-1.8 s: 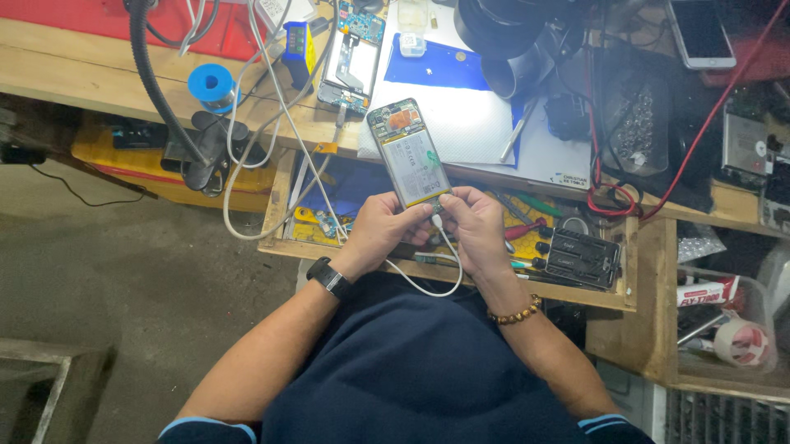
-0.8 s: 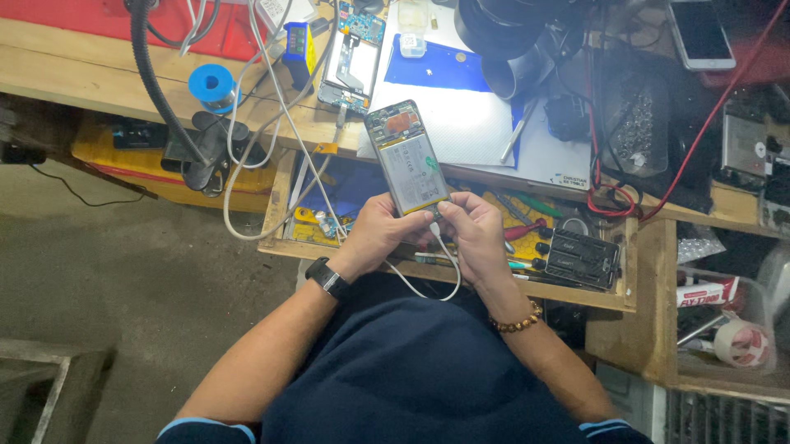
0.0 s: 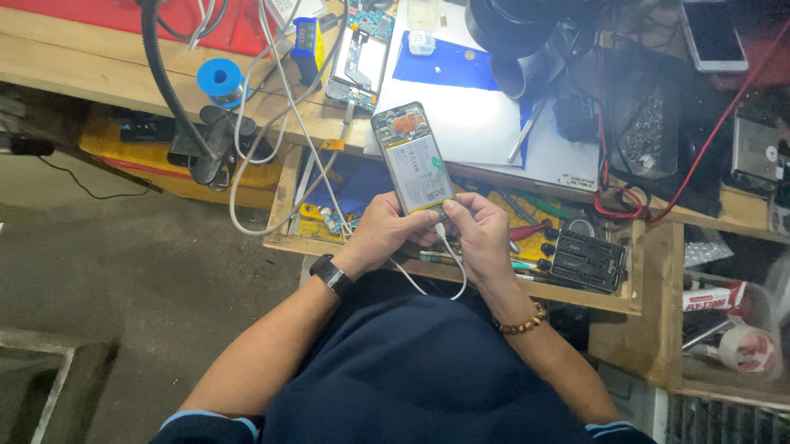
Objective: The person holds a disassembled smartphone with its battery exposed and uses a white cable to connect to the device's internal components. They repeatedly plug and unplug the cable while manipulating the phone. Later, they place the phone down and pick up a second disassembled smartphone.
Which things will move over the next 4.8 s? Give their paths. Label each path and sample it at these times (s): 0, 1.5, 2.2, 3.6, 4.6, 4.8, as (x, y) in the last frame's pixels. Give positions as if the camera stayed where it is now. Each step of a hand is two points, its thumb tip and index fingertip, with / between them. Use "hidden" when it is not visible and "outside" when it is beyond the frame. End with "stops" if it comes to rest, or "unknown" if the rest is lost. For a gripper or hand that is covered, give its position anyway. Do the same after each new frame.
opened smartphone with exposed battery and copper patch: (413, 159) (403, 153) (409, 164) (407, 161) (398, 156) (398, 156)
right hand: (450, 202)/(445, 201) (440, 229)/(452, 220) (446, 231)/(459, 223) (446, 233)/(455, 226) (463, 213)/(463, 212) (496, 184)/(499, 175)

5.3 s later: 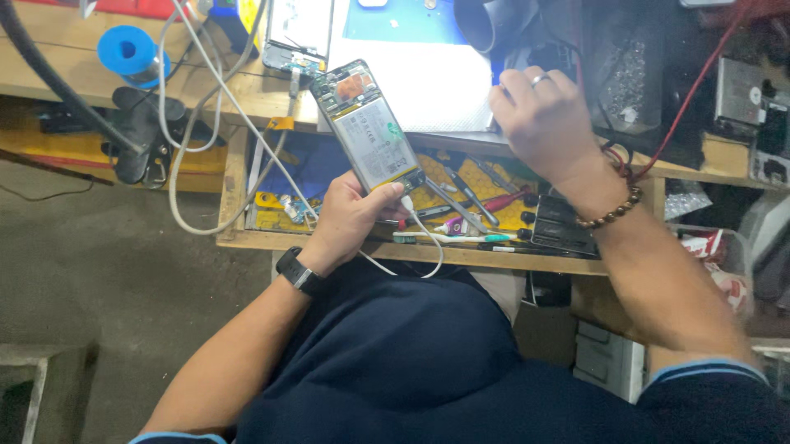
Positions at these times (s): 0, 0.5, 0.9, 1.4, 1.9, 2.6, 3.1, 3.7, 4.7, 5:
opened smartphone with exposed battery and copper patch: (368, 130) (370, 132) (371, 133) (388, 141) (392, 140) (395, 146) (396, 151) stops
white charging cable: (423, 276) (424, 276) (425, 276) (437, 275) (438, 274) (442, 271) (442, 262) (441, 259) stops
slim silver craft knife: (504, 89) (482, 168) (493, 148) (483, 117) (444, 92) (411, 114) (403, 138) (406, 134) (412, 132) (413, 126)
left hand: (396, 187)/(402, 182) (397, 187)/(404, 182) (396, 188)/(404, 183) (403, 194)/(411, 187) (405, 194)/(414, 190) (412, 202)/(418, 196) (413, 205)/(417, 197) (414, 202)/(416, 195) (416, 205)/(419, 197) (416, 201)/(421, 190)
right hand: (504, 108)/(504, 101) (482, 160)/(482, 147) (477, 159)/(479, 142) (470, 115)/(471, 105) (420, 109)/(418, 97) (403, 126)/(397, 111) (401, 135)/(391, 113) (399, 129)/(397, 111) (405, 129)/(397, 111) (406, 123)/(398, 104)

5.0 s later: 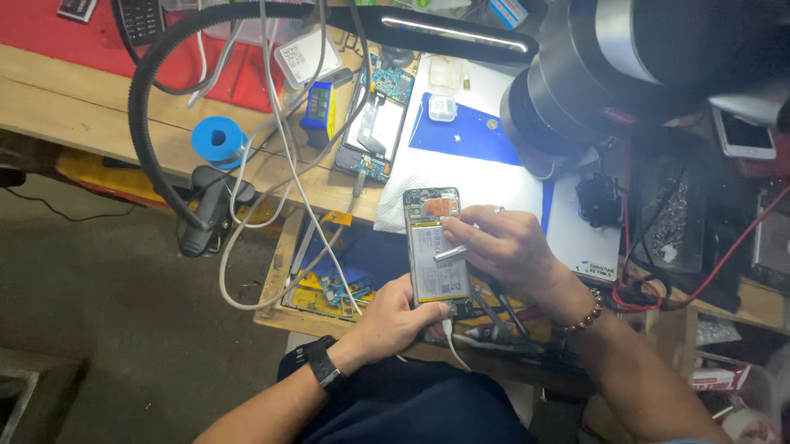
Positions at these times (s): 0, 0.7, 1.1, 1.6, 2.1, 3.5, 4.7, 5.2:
opened smartphone with exposed battery and copper patch: (437, 250) (440, 249) (439, 250) (438, 250) (439, 250) (454, 251) (451, 252) (446, 250)
white charging cable: (465, 366) (467, 366) (466, 367) (466, 370) (468, 373) (484, 379) stops
slim silver craft knife: (460, 250) (460, 249) (459, 249) (465, 252) (527, 278) (541, 208) (545, 227) (545, 227)
left hand: (445, 306)/(450, 293) (447, 305)/(450, 294) (447, 304)/(450, 294) (446, 308)/(448, 297) (446, 309)/(447, 298) (484, 314)/(474, 287) (469, 310)/(481, 288) (458, 308)/(465, 298)
right hand: (451, 238)/(447, 223) (452, 237)/(448, 222) (450, 235)/(446, 220) (456, 242)/(456, 222) (528, 285)/(532, 278) (541, 231)/(543, 215) (497, 290)/(500, 258) (483, 298)/(482, 271)

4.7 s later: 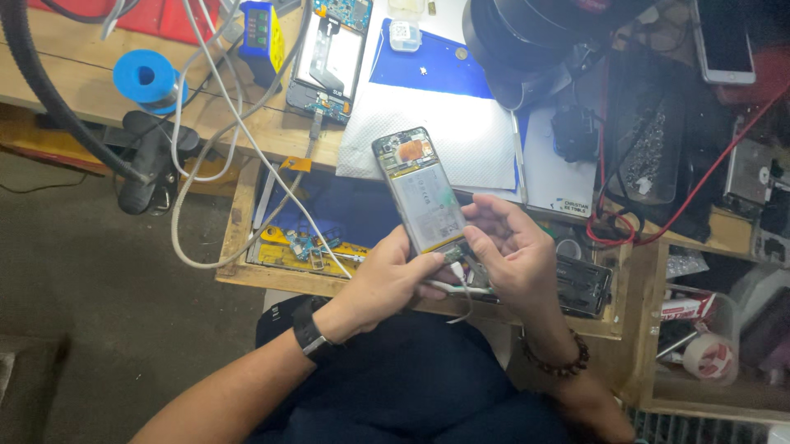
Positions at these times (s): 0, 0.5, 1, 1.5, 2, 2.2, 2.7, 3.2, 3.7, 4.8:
opened smartphone with exposed battery and copper patch: (422, 194) (418, 193) (415, 181) (415, 169) stops
white charging cable: (459, 318) (455, 320) (444, 320) (426, 315) stops
left hand: (442, 252)/(454, 230) (432, 252)/(440, 243) (434, 243)/(444, 231) (427, 233)/(440, 221) stops
right hand: (470, 229)/(474, 197) (458, 240)/(457, 213) (472, 233)/(463, 214) (463, 229)/(463, 202) (464, 232)/(467, 209) (459, 241)/(470, 235) (446, 248)/(457, 254) (443, 249)/(455, 255) (446, 248)/(458, 254) (446, 245)/(460, 247)

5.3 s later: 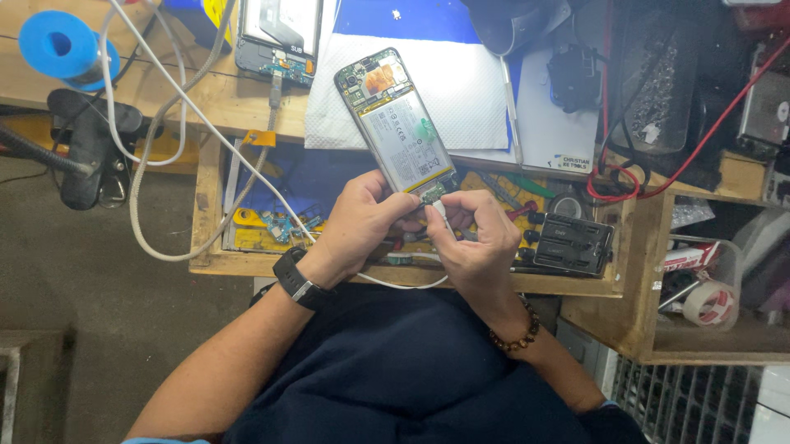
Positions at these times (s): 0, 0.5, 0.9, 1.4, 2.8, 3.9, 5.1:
opened smartphone with exposed battery and copper patch: (396, 126) (397, 127) (396, 128) (397, 127) (400, 129) (408, 106) (405, 107)
white charging cable: (411, 287) (411, 287) (411, 287) (412, 287) (397, 287) stops
left hand: (415, 196)/(424, 186) (415, 198)/(425, 186) (415, 196)/(424, 186) (417, 191)/(425, 185) (428, 199)/(435, 197) (425, 172)/(435, 169) (420, 175)/(430, 170)
right hand: (430, 206)/(446, 201) (432, 207)/(445, 204) (434, 210)/(449, 207) (432, 208)/(447, 204) (434, 210)/(447, 203) (427, 189)/(442, 187) (425, 189)/(438, 186)

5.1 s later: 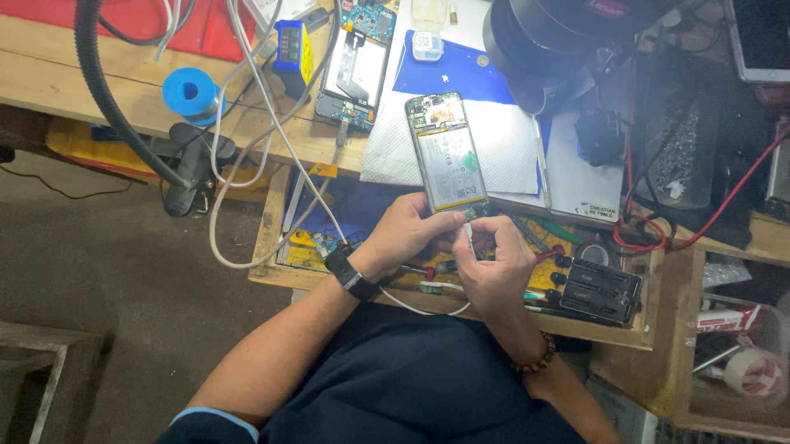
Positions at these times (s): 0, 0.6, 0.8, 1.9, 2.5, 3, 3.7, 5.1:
left hand: (456, 215)/(466, 212) (459, 215)/(466, 213) (460, 215)/(468, 214) (463, 222)/(469, 222) (462, 219)/(469, 217) (460, 219)/(466, 217) (454, 218)/(461, 216) (440, 225)/(446, 223)
right hand: (461, 228)/(473, 226) (463, 227)/(473, 228) (463, 228)/(474, 230) (469, 242)/(473, 241) (468, 237)/(463, 245) (467, 235)/(463, 244) (457, 237)/(454, 244) (450, 242)/(463, 241)

